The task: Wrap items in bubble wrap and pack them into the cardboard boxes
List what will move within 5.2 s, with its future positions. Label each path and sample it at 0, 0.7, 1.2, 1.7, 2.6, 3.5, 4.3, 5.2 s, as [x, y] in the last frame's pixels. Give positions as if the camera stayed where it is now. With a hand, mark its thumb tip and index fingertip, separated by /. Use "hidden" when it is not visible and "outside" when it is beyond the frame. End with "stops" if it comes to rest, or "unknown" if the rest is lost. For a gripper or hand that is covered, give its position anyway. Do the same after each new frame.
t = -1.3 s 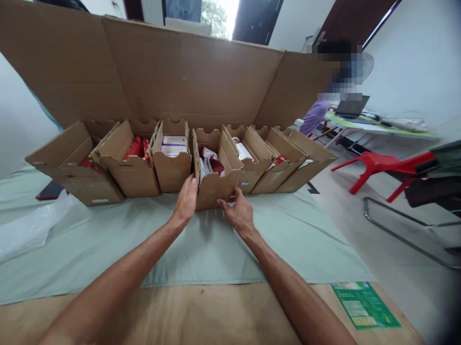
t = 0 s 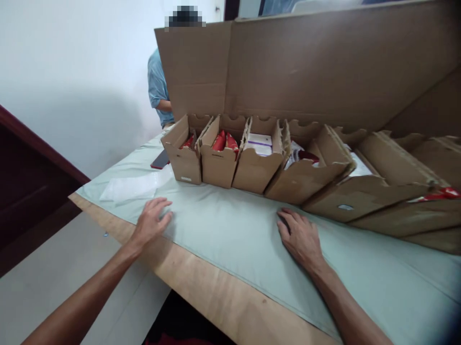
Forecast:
cardboard box with white and purple cartons: [259, 155] [259, 155] [259, 155] [259, 155] [259, 155] [259, 155] [259, 167] [299, 209]
clear bubble wrap sheet: [148, 184] [159, 210] [274, 269] [310, 312] [262, 295] [260, 301] outside outside
left hand: [170, 211]/[173, 204] [180, 214]/[185, 216] [250, 244]/[248, 245] [297, 300]/[285, 286] [206, 284]/[208, 276] [238, 306]/[246, 276] [233, 285]/[240, 269] [254, 225]/[245, 200]
right hand: [280, 219]/[276, 213] [277, 221]/[275, 214] [296, 282]/[281, 274] [282, 309]/[303, 321] [315, 262]/[305, 249] [281, 336]/[274, 298] [266, 185]/[260, 185] [344, 246]/[341, 221]

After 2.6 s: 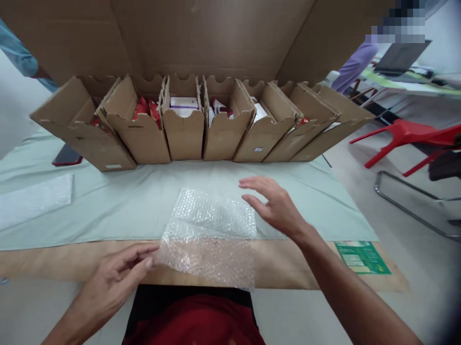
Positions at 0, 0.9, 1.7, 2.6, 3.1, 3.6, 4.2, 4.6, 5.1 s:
cardboard box with white and purple cartons: [184, 118] [184, 118] [187, 127] [225, 157] [223, 151] stops
clear bubble wrap sheet: [209, 237] [214, 242] [251, 265] [251, 265] [251, 265] [241, 269] [215, 244] [218, 242] [220, 249]
left hand: [157, 255]/[163, 247] [199, 254]/[200, 230] [190, 242]/[192, 226] [195, 185]/[184, 165] [194, 238]/[199, 222] [198, 236]/[195, 239] [207, 231]/[209, 209] [186, 262]/[190, 231] [177, 270]/[189, 255]
right hand: [242, 195]/[234, 188] [231, 256]/[224, 233] [195, 143]/[192, 146] [258, 176]/[256, 158] [285, 234]/[279, 222] [276, 242]/[275, 237] [221, 225]/[217, 205] [261, 264]/[259, 237] [267, 274]/[260, 272]

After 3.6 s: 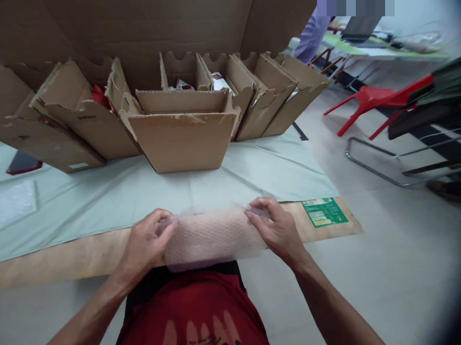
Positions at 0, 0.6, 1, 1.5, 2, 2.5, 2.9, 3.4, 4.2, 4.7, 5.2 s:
clear bubble wrap sheet: [215, 238] [194, 223] [197, 220] [195, 225] [197, 219] [199, 229] [199, 244] [177, 140] [181, 111] [187, 111] [186, 116]
left hand: [173, 217]/[172, 221] [186, 213]/[185, 191] [168, 243]/[169, 215] [158, 252]/[168, 236] [160, 218]/[156, 208] [158, 222]/[153, 225] [155, 234]/[157, 233] [117, 176]/[138, 170] [152, 124]/[145, 122] [140, 100]/[143, 105] [165, 139]/[149, 120]
right hand: [245, 209]/[244, 205] [199, 205]/[193, 187] [238, 232]/[234, 209] [239, 238]/[232, 237] [231, 210]/[231, 196] [230, 218]/[231, 207] [237, 249]/[229, 235] [259, 139]/[236, 144] [217, 116]/[216, 120] [238, 86]/[234, 95] [214, 136]/[221, 112]

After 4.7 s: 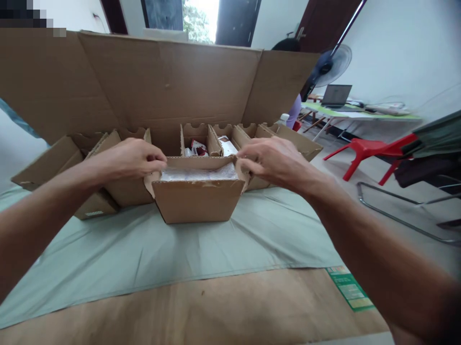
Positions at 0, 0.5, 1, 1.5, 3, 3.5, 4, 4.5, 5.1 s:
cardboard box with white and purple cartons: [197, 191] [199, 194] [184, 183] [152, 208] [161, 171] [163, 144] stops
cardboard box with red snack packets: [130, 186] [130, 186] [130, 186] [130, 186] [130, 186] [130, 186] [119, 179] [167, 227] [182, 218]
clear bubble wrap sheet: [198, 173] [197, 178] [181, 169] [147, 198] [161, 158] [165, 144] stops
left hand: [161, 167]/[162, 168] [177, 200]/[164, 178] [149, 213]/[123, 173] [129, 255]/[77, 215] unknown
right hand: [242, 160]/[239, 165] [223, 198]/[227, 174] [221, 200]/[228, 164] [198, 202]/[196, 166] [190, 190]/[183, 192] [192, 189]/[186, 192] [190, 188]/[186, 193] [220, 199]/[216, 198] [215, 254]/[215, 223]

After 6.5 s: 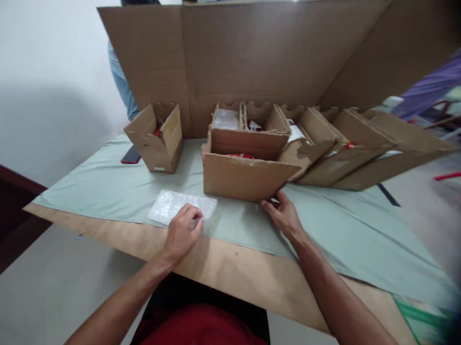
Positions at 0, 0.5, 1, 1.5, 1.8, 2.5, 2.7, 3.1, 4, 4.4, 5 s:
clear bubble wrap sheet: [180, 209] [232, 234] [236, 241] [240, 248] [243, 254] [238, 264] [248, 258] [231, 256] stops
left hand: [197, 218]/[199, 220] [242, 238]/[236, 242] [242, 205]/[246, 192] [226, 273]/[232, 235] [219, 259]/[222, 229] [225, 236]/[208, 242] [229, 239]/[218, 245] [204, 228]/[198, 213] [223, 241]/[225, 216] [220, 250]/[223, 225] [201, 295]/[210, 251]
right hand: [265, 201]/[267, 191] [254, 238]/[247, 221] unknown

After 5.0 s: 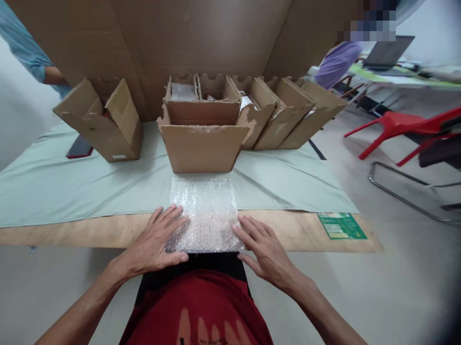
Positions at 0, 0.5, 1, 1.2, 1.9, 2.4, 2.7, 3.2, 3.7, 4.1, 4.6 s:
clear bubble wrap sheet: [204, 214] [207, 213] [205, 210] [207, 210] [211, 214] [208, 205] [206, 202] [202, 205] [199, 215] [195, 214] [195, 217]
left hand: [186, 256]/[189, 219] [173, 222]/[177, 222] [174, 213]/[174, 214] [175, 212]/[173, 201] [177, 208]/[180, 191] [176, 194]/[182, 178] [173, 195]/[178, 178] [206, 226]/[209, 208] [194, 238]/[202, 229] [181, 233]/[186, 217] [185, 232]/[189, 221]
right hand: [245, 250]/[230, 229] [235, 218]/[234, 216] [231, 214]/[234, 199] [232, 213]/[237, 195] [234, 209]/[232, 205] [232, 205]/[225, 190] [231, 200]/[223, 188] [227, 204]/[222, 194] [229, 242]/[224, 220] [206, 222]/[202, 205] [204, 223]/[197, 218]

